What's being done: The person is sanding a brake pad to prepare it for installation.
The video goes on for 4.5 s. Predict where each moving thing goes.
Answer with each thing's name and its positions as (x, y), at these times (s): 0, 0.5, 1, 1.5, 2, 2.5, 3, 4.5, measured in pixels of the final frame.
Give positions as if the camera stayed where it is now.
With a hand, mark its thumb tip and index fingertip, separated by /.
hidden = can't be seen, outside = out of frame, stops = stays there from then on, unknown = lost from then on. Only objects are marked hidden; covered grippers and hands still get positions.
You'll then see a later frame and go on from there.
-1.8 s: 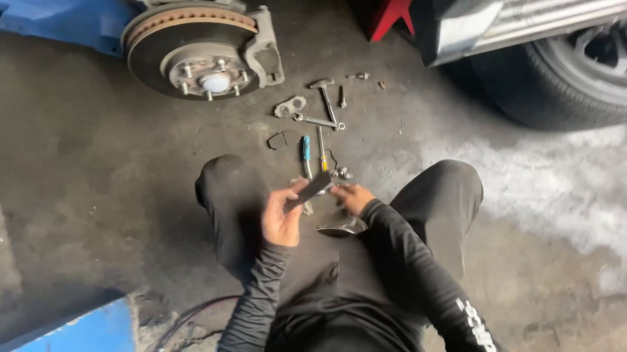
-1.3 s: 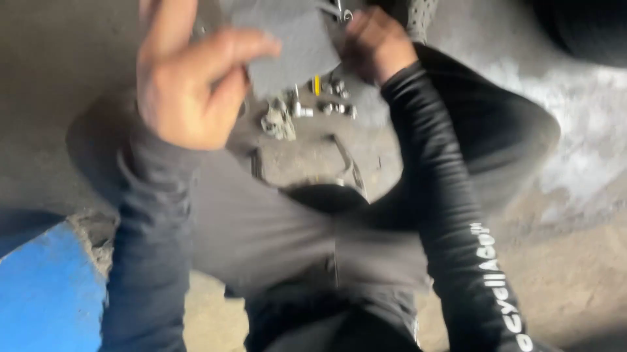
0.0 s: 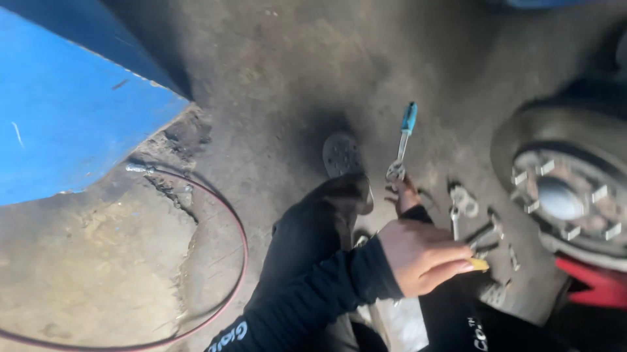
gray sandpaper sheet with yellow backing: (474, 264) (516, 266) (557, 269) (597, 271) (551, 347) (607, 348) (509, 316) (576, 342)
gray brake pad with center groove: (425, 198) (425, 198) (425, 198) (425, 198) (425, 198) (425, 198) (425, 198) (447, 250)
ratchet wrench with teal handle: (405, 139) (352, 49) hidden hidden hidden hidden hidden hidden
right hand: (393, 178)/(395, 169) (382, 116)/(403, 105) (373, 92)/(390, 68) outside/(568, 247) outside outside (514, 334)/(529, 319) (566, 348)/(588, 338)

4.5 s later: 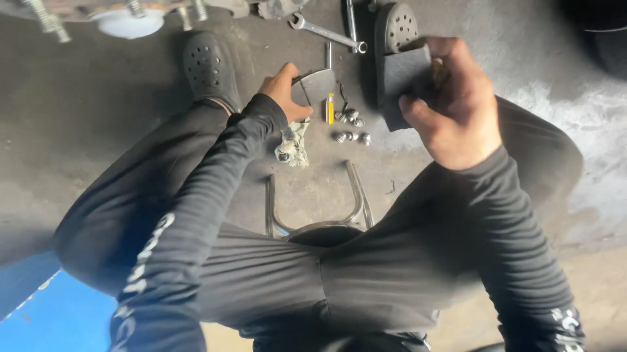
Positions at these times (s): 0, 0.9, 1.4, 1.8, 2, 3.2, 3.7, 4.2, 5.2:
gray sandpaper sheet with yellow backing: (407, 83) (404, 224) (374, 215) (372, 212) (376, 236) (316, 251) (339, 253) (304, 241) (325, 217)
gray brake pad with center groove: (313, 87) (319, 159) (313, 183) (303, 176) (304, 176) (311, 214) (309, 201) (316, 191) (275, 175)
left hand: (309, 109)/(292, 76) (314, 201)/(275, 134) (328, 224)/(279, 153) (341, 235)/(269, 142) (337, 228)/(260, 140) (309, 226)/(262, 212) (300, 219)/(268, 206) (294, 214)/(267, 189) (284, 204)/(228, 170)
right hand: (405, 103)/(412, 62) (364, 230)/(421, 188) (358, 222)/(382, 216) (362, 221)/(383, 201) (350, 232)/(379, 205) (320, 241)/(339, 279) (319, 220)/(329, 247) (304, 232)/(315, 269) (324, 209)/(335, 227)

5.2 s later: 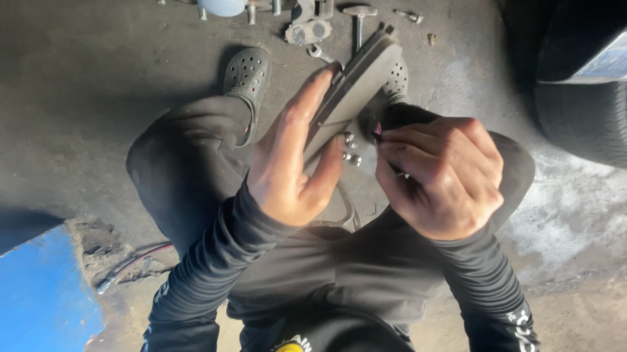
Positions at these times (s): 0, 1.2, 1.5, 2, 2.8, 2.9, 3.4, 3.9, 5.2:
gray sandpaper sheet with yellow backing: (379, 140) (336, 122) (334, 120) (333, 118) (437, 116) (423, 110) (426, 104) (433, 117) (378, 93)
gray brake pad with center groove: (348, 100) (345, 88) (340, 88) (343, 88) (310, 91) (309, 87) outside (308, 68) (339, 77)
left hand: (337, 139)/(324, 81) (321, 137)/(308, 73) (318, 133)/(308, 68) (318, 135)/(312, 73) (287, 110)/(306, 86) (287, 106)/(305, 85) (259, 52)/outside (303, 92)/(297, 34) (330, 77)/(334, 79)
right hand: (374, 139)/(391, 141) (335, 138)/(346, 133) (330, 136)/(345, 131) (331, 132)/(345, 127) (420, 114)/(437, 111) (413, 111)/(426, 104) (414, 106)/(422, 101) (435, 103)/(443, 80) (379, 80)/(390, 69)

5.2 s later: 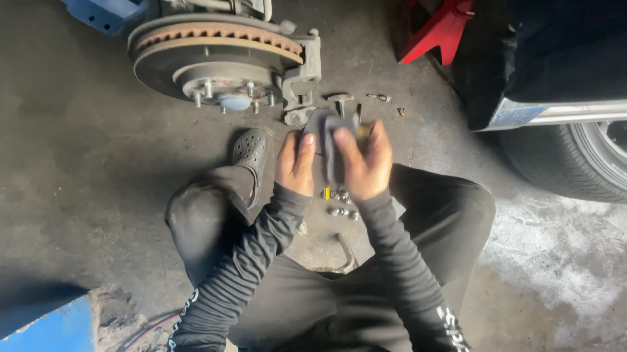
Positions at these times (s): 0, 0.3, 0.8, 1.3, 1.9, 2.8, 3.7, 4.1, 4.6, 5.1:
gray sandpaper sheet with yellow backing: (340, 145) (340, 139) (325, 146) (321, 168) (395, 125) (379, 163) (386, 157) (381, 178) (352, 159) (325, 167)
gray brake pad with center groove: (315, 139) (312, 141) (302, 136) (304, 138) (294, 139) (237, 75) (286, 129) (317, 167) (318, 152) (302, 133)
left hand: (308, 139)/(313, 142) (305, 137)/(311, 138) (296, 135)/(299, 141) (292, 138)/(294, 142) (284, 133)/(286, 126) (238, 87)/(218, 72) (279, 115)/(281, 114) (296, 152)/(307, 152) (307, 147)/(312, 142) (289, 129)/(293, 134)
right hand: (339, 136)/(346, 129) (337, 133)/(346, 128) (323, 132)/(335, 130) (321, 136)/(331, 129) (392, 107)/(399, 110) (379, 150)/(382, 147) (392, 147)/(391, 144) (371, 181)/(385, 161) (344, 160)/(359, 152) (317, 153)/(329, 145)

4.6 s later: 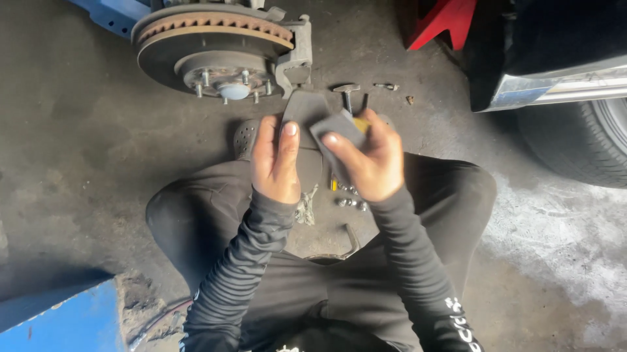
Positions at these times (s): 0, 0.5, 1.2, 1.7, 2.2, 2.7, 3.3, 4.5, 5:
gray sandpaper sheet with yellow backing: (340, 139) (316, 149) (325, 133) (325, 156) (399, 121) (406, 124) (403, 126) (358, 180) (355, 162)
gray brake pad with center groove: (305, 132) (294, 117) (304, 121) (312, 125) (277, 123) (278, 73) (269, 107) (291, 113) (278, 136)
left hand: (293, 127)/(300, 123) (280, 113)/(286, 119) (294, 117)/(298, 122) (299, 120)/(303, 123) (265, 114)/(266, 108) (279, 81)/(266, 73) (262, 89)/(257, 89) (273, 102)/(285, 94) (277, 124)/(265, 105)
right hand: (332, 140)/(348, 132) (307, 135)/(320, 128) (319, 128)/(325, 118) (323, 128)/(333, 113) (386, 115)/(399, 114) (398, 114)/(405, 110) (395, 119)/(400, 110) (342, 197)/(352, 147) (345, 164)/(354, 146)

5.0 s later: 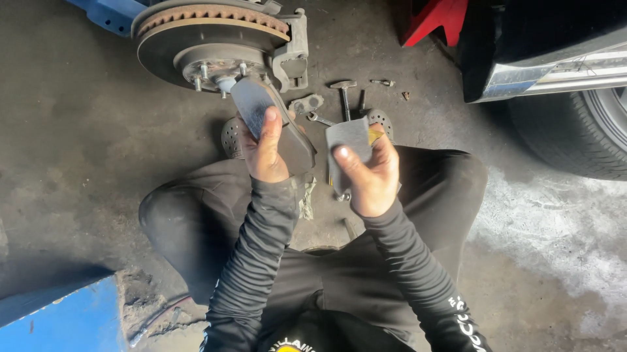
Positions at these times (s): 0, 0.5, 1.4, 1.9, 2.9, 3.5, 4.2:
gray sandpaper sheet with yellow backing: (350, 149) (331, 131) (329, 126) (328, 134) (309, 135) (371, 135) (338, 167)
gray brake pad with center groove: (274, 125) (278, 128) (276, 112) (276, 113) (313, 185) (316, 189) (308, 196)
left hand: (273, 113)/(261, 95) (255, 109)/(257, 99) (259, 96)/(262, 85) (261, 101)/(263, 103) (305, 186)/(311, 175) (313, 191)/(315, 152) (315, 202)/(322, 165)
right hand: (340, 151)/(349, 133) (313, 138)/(328, 134) (324, 122)/(350, 133) (331, 113)/(349, 116) (316, 129)/(315, 125) (378, 131)/(375, 123) (331, 163)/(336, 159)

